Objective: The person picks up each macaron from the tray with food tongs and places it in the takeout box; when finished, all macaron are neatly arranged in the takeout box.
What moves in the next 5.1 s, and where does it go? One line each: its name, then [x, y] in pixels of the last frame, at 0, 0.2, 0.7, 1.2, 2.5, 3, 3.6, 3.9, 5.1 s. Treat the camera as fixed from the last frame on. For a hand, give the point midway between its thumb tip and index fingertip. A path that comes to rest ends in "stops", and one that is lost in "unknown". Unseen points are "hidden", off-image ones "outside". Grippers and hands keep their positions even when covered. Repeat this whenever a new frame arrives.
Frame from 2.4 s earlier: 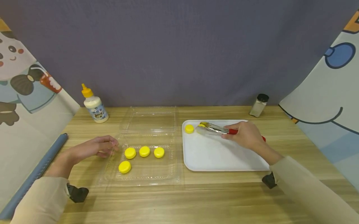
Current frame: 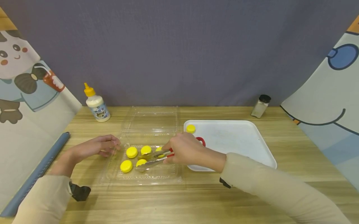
metal tongs with red handles: [171, 152] [171, 151] [185, 141] [206, 129] [218, 127] [219, 129] [221, 127] [216, 129] [186, 151]
yellow macaron: [191, 129] [191, 129] [191, 129] [191, 129] [191, 127] [192, 126] [192, 124] [185, 128] [156, 162]
right hand: [164, 158] [164, 156] [178, 145] [201, 130] [213, 130] [214, 130] [217, 129] [210, 132] [181, 158]

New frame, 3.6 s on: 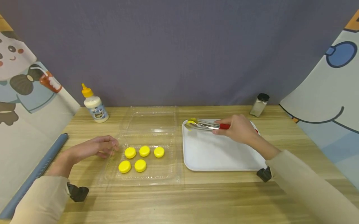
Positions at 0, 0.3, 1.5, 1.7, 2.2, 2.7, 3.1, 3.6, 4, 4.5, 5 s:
metal tongs with red handles: [220, 127] [214, 129] [185, 151] [183, 151] [181, 152] [187, 150] [206, 140] [236, 133] [262, 132] [282, 138] [285, 145]
yellow macaron: [190, 124] [183, 128] [155, 163] [155, 163] stops
right hand: [215, 128] [209, 132] [180, 158] [177, 159] [176, 160] [181, 155] [199, 141] [233, 131] [260, 129] [285, 135] [290, 143]

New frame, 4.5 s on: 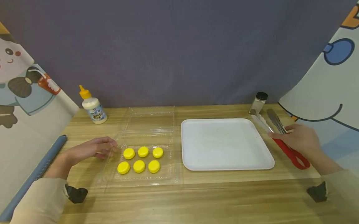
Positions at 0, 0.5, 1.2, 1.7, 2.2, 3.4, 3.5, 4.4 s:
metal tongs with red handles: [280, 137] [284, 144] stops
right hand: [283, 134] [289, 141] [287, 141] [279, 124] [232, 114] [178, 122] [177, 121] [176, 117]

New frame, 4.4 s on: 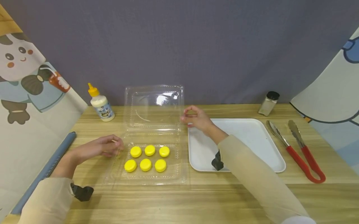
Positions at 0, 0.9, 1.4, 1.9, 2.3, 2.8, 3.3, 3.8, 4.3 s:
yellow macaron: [145, 165] [145, 165] [145, 165] [145, 165] [145, 165] [145, 165] [145, 165] [149, 153] [150, 149]
yellow macaron: [160, 166] [160, 166] [160, 166] [160, 166] [160, 166] [160, 166] [160, 166] [163, 153] [163, 150]
clear plastic hinged takeout box: [150, 157] [151, 154] [151, 154] [151, 154] [150, 153] [150, 153] [150, 153] [151, 145] [152, 142]
left hand: [121, 146] [122, 145] [122, 147] [114, 143] [116, 146] [118, 148] [119, 148] [121, 141] [119, 136]
right hand: [183, 116] [183, 109] [184, 114] [183, 133] [185, 139] [190, 148] [189, 173] [189, 162] [188, 158]

